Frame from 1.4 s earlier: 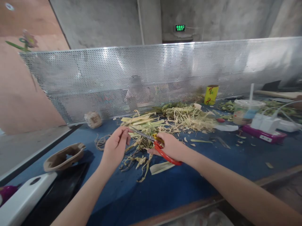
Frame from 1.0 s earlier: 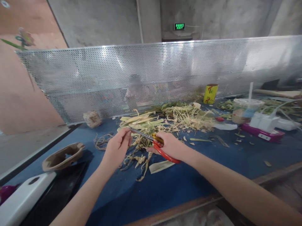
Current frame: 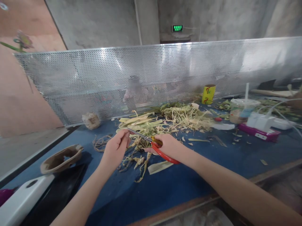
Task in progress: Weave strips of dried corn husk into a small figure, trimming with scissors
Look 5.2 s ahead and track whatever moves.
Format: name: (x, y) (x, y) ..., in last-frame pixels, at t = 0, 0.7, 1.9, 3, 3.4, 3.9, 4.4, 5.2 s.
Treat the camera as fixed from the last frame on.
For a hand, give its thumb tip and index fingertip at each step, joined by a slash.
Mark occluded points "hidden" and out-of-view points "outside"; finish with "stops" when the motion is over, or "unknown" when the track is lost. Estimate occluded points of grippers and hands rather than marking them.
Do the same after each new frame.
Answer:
red and yellow handled scissors: (152, 142) (152, 143) (152, 142) (154, 143) (154, 142) (155, 134) (167, 121) (153, 141)
tangled brown twine: (101, 144) (101, 144) (106, 141) (103, 143) (101, 144) (105, 145) (101, 150) (98, 151)
left hand: (129, 134)/(131, 139) (132, 135)/(135, 139) (135, 137)/(133, 140) (132, 137)/(135, 138) (132, 137)/(136, 139) (142, 148)/(144, 155) (135, 140)/(139, 146) (129, 134)/(132, 140)
right hand: (147, 154)/(157, 149) (147, 157)/(158, 148) (147, 156)/(160, 148) (149, 155)/(161, 148) (150, 155)/(165, 149) (144, 148)/(152, 140) (154, 131)/(160, 128) (148, 154)/(158, 145)

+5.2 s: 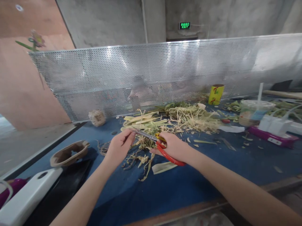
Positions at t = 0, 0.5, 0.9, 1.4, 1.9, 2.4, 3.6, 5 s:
red and yellow handled scissors: (158, 141) (158, 141) (159, 142) (164, 134) (165, 134) (166, 137) (172, 142) (174, 123)
tangled brown twine: (104, 148) (105, 148) (104, 148) (104, 149) (110, 148) (110, 148) (110, 148) (113, 148)
left hand: (135, 132)/(137, 139) (136, 134)/(138, 139) (136, 134)/(137, 141) (136, 133)/(141, 133) (140, 147)/(152, 135) (143, 152)/(158, 141) (148, 157)/(162, 151) (143, 142)/(148, 146)
right hand: (153, 153)/(163, 145) (151, 153)/(163, 148) (151, 152)/(166, 148) (156, 140)/(169, 139) (155, 142)/(163, 145) (155, 146)/(164, 149) (155, 154)/(162, 155) (159, 133)/(163, 133)

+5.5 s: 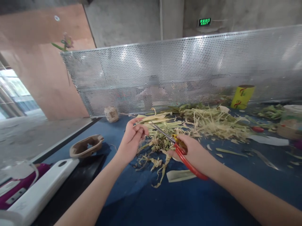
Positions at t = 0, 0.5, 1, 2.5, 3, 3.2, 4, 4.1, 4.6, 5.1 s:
red and yellow handled scissors: (175, 143) (173, 145) (173, 146) (174, 147) (174, 147) (175, 144) (182, 136) (190, 129) (195, 125) (176, 142)
tangled brown twine: hidden hidden hidden hidden hidden hidden (131, 150) (133, 151) (139, 157) (138, 164)
left hand: (143, 127)/(143, 120) (149, 133)/(150, 118) (151, 135)/(146, 115) (149, 131)/(150, 134) (148, 131)/(150, 133) (144, 130)/(149, 126) (159, 153)/(164, 130) (156, 147)/(163, 130) (145, 130)/(148, 130) (148, 132)/(151, 132)
right hand: (169, 153)/(180, 149) (169, 153)/(182, 152) (169, 156)/(183, 154) (170, 156)/(185, 155) (168, 158)/(186, 157) (170, 154)/(185, 154) (170, 144)/(177, 142) (175, 138)/(182, 135) (177, 133)/(185, 132) (169, 155)/(180, 148)

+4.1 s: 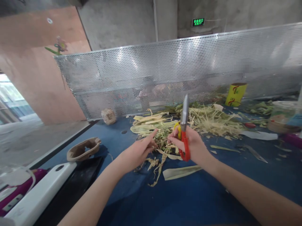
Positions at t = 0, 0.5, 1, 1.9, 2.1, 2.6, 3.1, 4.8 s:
red and yellow handled scissors: (184, 129) (188, 124) (171, 141) (171, 143) (171, 143) (175, 135) (166, 139) (205, 112)
tangled brown twine: (128, 152) (134, 157) (134, 165) (135, 164) (135, 164) (141, 171) (142, 170) (116, 117)
left hand: (152, 147)/(158, 130) (140, 131)/(143, 131) (143, 133)/(146, 133) (142, 134)/(148, 133) (142, 133)/(148, 131) (146, 147)/(149, 122) (152, 145)/(159, 135) (92, 101)/(94, 99)
right hand: (169, 138)/(176, 135) (171, 133)/(179, 131) (164, 154)/(175, 147) (165, 154)/(178, 152) (165, 153)/(180, 152) (163, 147)/(170, 143) (158, 140)/(163, 141) (185, 115)/(193, 117)

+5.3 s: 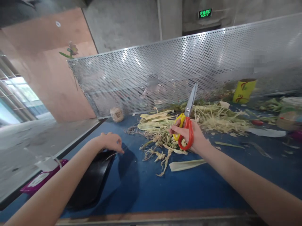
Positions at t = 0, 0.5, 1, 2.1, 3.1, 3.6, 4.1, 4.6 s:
red and yellow handled scissors: (186, 116) (187, 119) (182, 106) (144, 117) (149, 117) (140, 125) (145, 122) (145, 123)
tangled brown twine: (133, 131) (137, 130) (149, 150) (136, 138) (137, 139) (136, 143) (140, 150) (141, 150)
left hand: (123, 152)/(119, 149) (133, 141)/(133, 142) (152, 129)/(154, 128) (135, 126)/(134, 116) (128, 115)/(132, 116) (128, 116)/(132, 119) unknown
right hand: (170, 125)/(178, 124) (170, 129)/(178, 127) (165, 115)/(173, 114) (139, 128)/(145, 122) (139, 129)/(146, 121) (133, 136)/(140, 130) (134, 135)/(142, 129) (133, 139)/(142, 131)

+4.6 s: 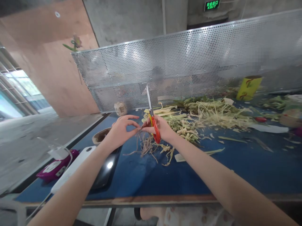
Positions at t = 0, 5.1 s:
red and yellow handled scissors: (152, 116) (162, 111)
tangled brown twine: (147, 143) (156, 139)
left hand: (139, 128)/(140, 130) (138, 122)/(135, 123)
right hand: (141, 131)/(149, 124) (149, 123)/(158, 118)

